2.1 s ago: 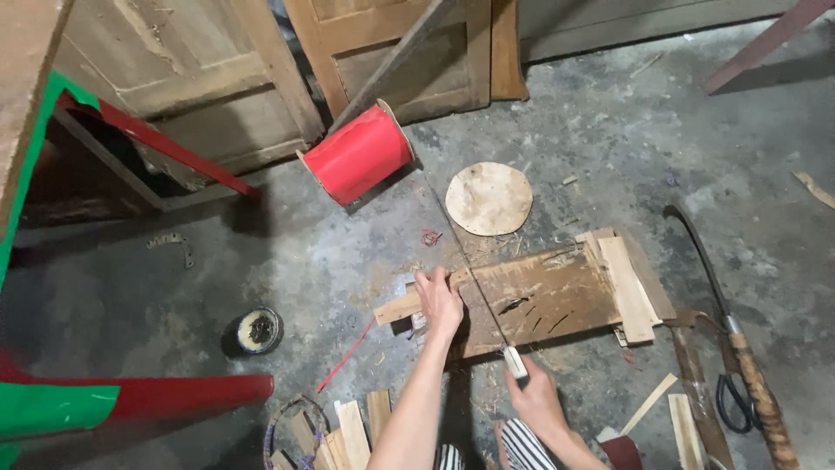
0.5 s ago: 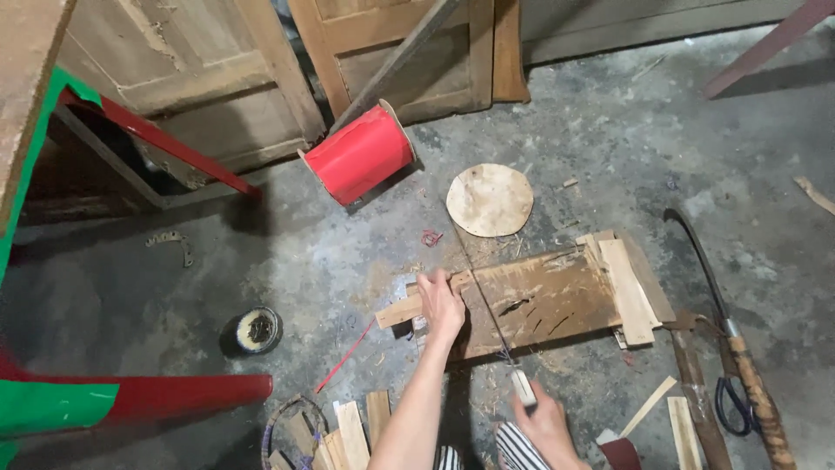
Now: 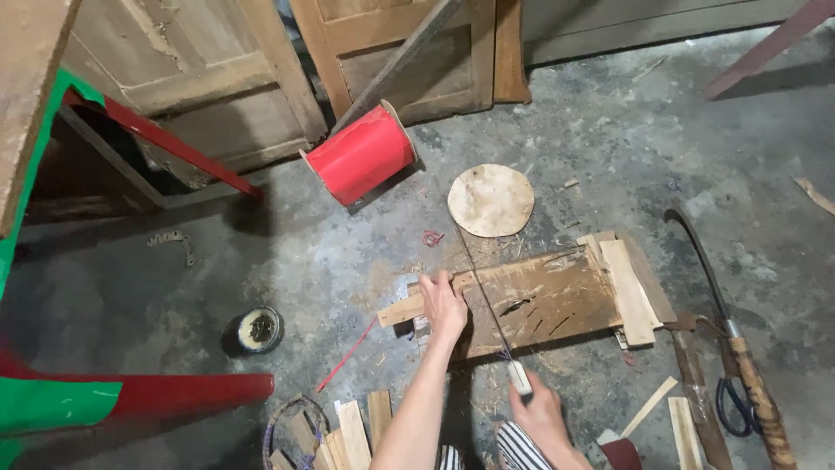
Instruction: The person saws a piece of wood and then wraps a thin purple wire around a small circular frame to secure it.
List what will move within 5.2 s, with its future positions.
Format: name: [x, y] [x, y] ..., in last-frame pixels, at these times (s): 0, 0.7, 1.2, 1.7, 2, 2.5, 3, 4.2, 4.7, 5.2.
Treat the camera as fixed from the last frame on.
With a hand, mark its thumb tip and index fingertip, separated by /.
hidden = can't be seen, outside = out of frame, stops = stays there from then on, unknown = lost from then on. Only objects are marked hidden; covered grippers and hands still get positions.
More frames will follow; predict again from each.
hand saw with white and black handle: [487, 300] [509, 329] [505, 339] [492, 316] [504, 343] [507, 346] [509, 344] [495, 315] [488, 298] [479, 278]
right hand: [515, 395]/[520, 381] [533, 424]/[540, 405] [531, 432]/[538, 414] [522, 411]/[529, 391] [532, 434]/[538, 412] [533, 438]/[540, 415] [535, 433]/[540, 417] [525, 417]/[531, 396] [516, 394]/[521, 380] [506, 372]/[509, 364]

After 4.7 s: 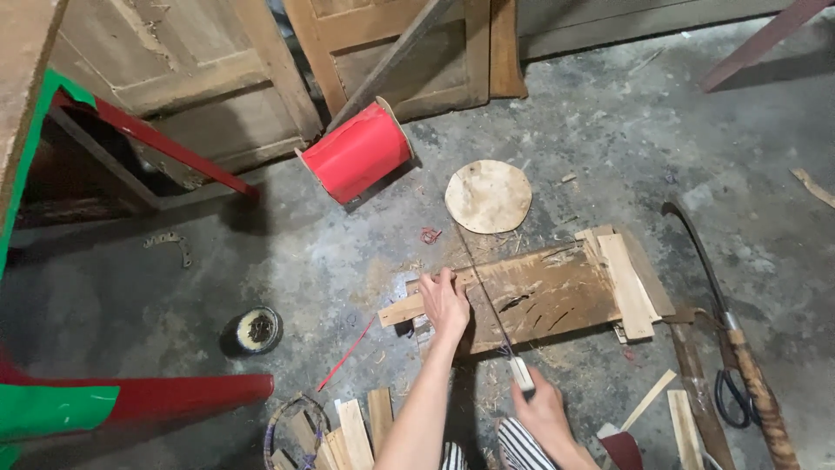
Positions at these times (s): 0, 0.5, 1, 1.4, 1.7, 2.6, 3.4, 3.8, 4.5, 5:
hand saw with white and black handle: [488, 298] [478, 278] [489, 302] [494, 314] [496, 314] [491, 308] [508, 344] [508, 353] [509, 356] [475, 276]
right hand: [517, 392]/[522, 379] [507, 371]/[510, 363] [516, 395]/[520, 378] [521, 410]/[527, 392] [523, 400]/[527, 384] [519, 401]/[523, 388] [534, 438]/[544, 418] [535, 447]/[544, 426] [535, 448]/[542, 428] [502, 366]/[502, 352]

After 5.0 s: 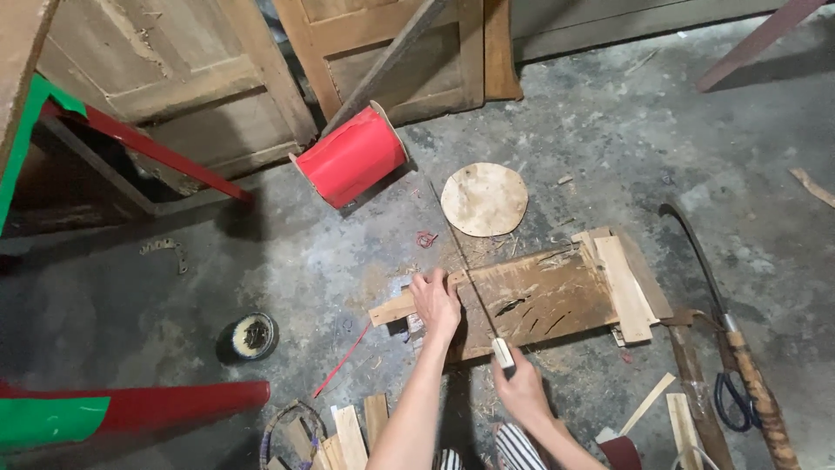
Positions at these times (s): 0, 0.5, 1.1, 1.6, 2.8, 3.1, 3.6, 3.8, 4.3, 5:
hand saw with white and black handle: [471, 279] [482, 302] [478, 292] [478, 292] [476, 287] [492, 322] [495, 325] [475, 289] [483, 294] [505, 340]
right hand: [498, 369]/[498, 355] [511, 392]/[513, 384] [507, 386]/[510, 374] [507, 380]/[509, 370] [507, 381]/[510, 365] [519, 412]/[523, 395] [522, 415]/[529, 397] [508, 383]/[512, 370] [512, 387]/[515, 379] [532, 430]/[538, 416]

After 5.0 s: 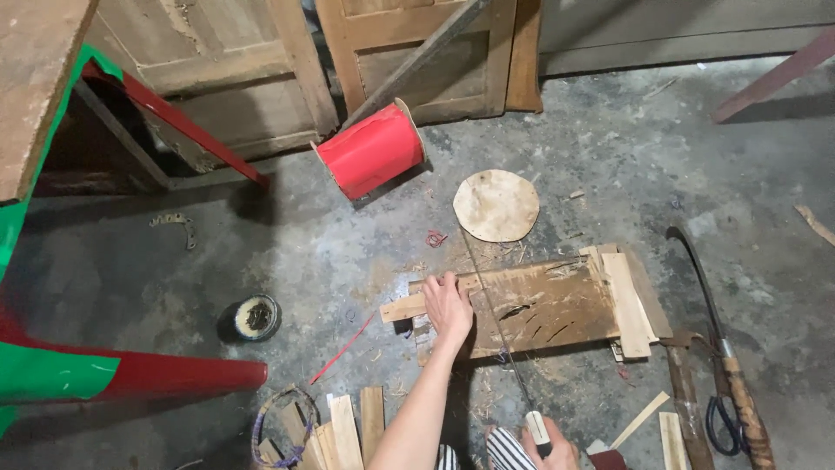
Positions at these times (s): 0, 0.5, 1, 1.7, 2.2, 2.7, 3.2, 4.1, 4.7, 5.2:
hand saw with white and black handle: [506, 345] [501, 335] [510, 360] [490, 300] [503, 327] [498, 330] [508, 350] [484, 301] [494, 320] [499, 332]
right hand: [527, 437]/[533, 423] [522, 428]/[525, 411] [531, 446]/[532, 432] [508, 391]/[512, 383] [523, 422]/[529, 407] [516, 418]/[520, 404] [531, 441]/[536, 423] [513, 398]/[518, 382] [517, 413]/[522, 401] [524, 426]/[529, 411]

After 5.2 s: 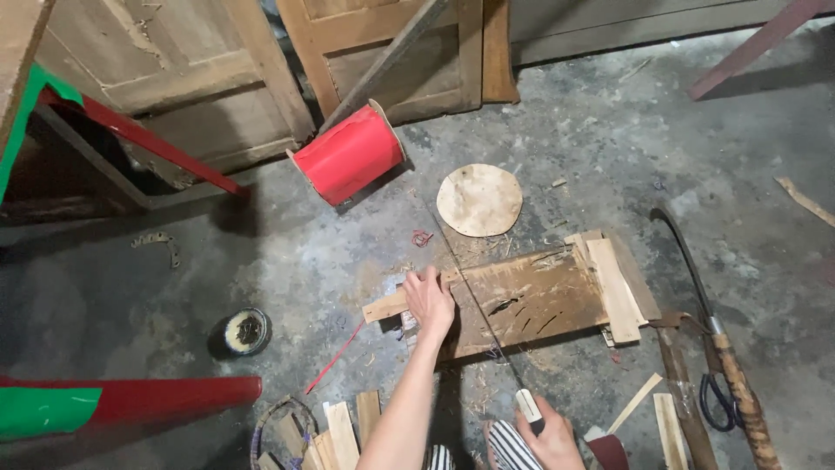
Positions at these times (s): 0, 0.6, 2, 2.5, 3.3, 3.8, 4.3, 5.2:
hand saw with white and black handle: [489, 326] [502, 309] [484, 320] [483, 319] [483, 309] [478, 303] [475, 313] [464, 285]
right hand: [520, 418]/[524, 402] [526, 408]/[528, 396] [514, 412]/[519, 396] [513, 408]/[518, 389] [509, 399]/[513, 393] [507, 397]/[510, 390] [504, 401]/[508, 386] [497, 374]/[498, 362]

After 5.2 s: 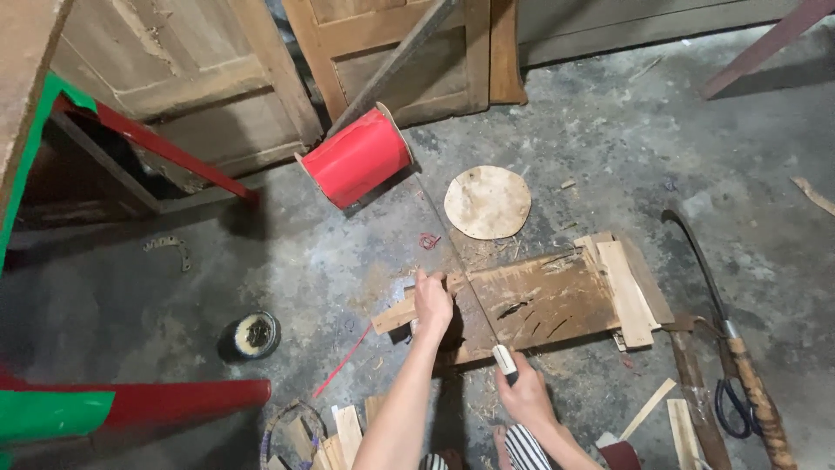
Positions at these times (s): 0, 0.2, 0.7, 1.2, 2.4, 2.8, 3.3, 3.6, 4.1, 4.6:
hand saw with white and black handle: [471, 287] [491, 324] [485, 307] [492, 317] [498, 342] [478, 296] [488, 324] [497, 330] [478, 296] [487, 311]
right hand: [504, 376]/[505, 364] [518, 410]/[520, 396] [519, 400]/[521, 393] [520, 408]/[525, 394] [523, 428]/[531, 410] [509, 392]/[511, 380] [517, 413]/[521, 394] [526, 422]/[530, 409] [507, 386]/[509, 377] [515, 400]/[518, 384]

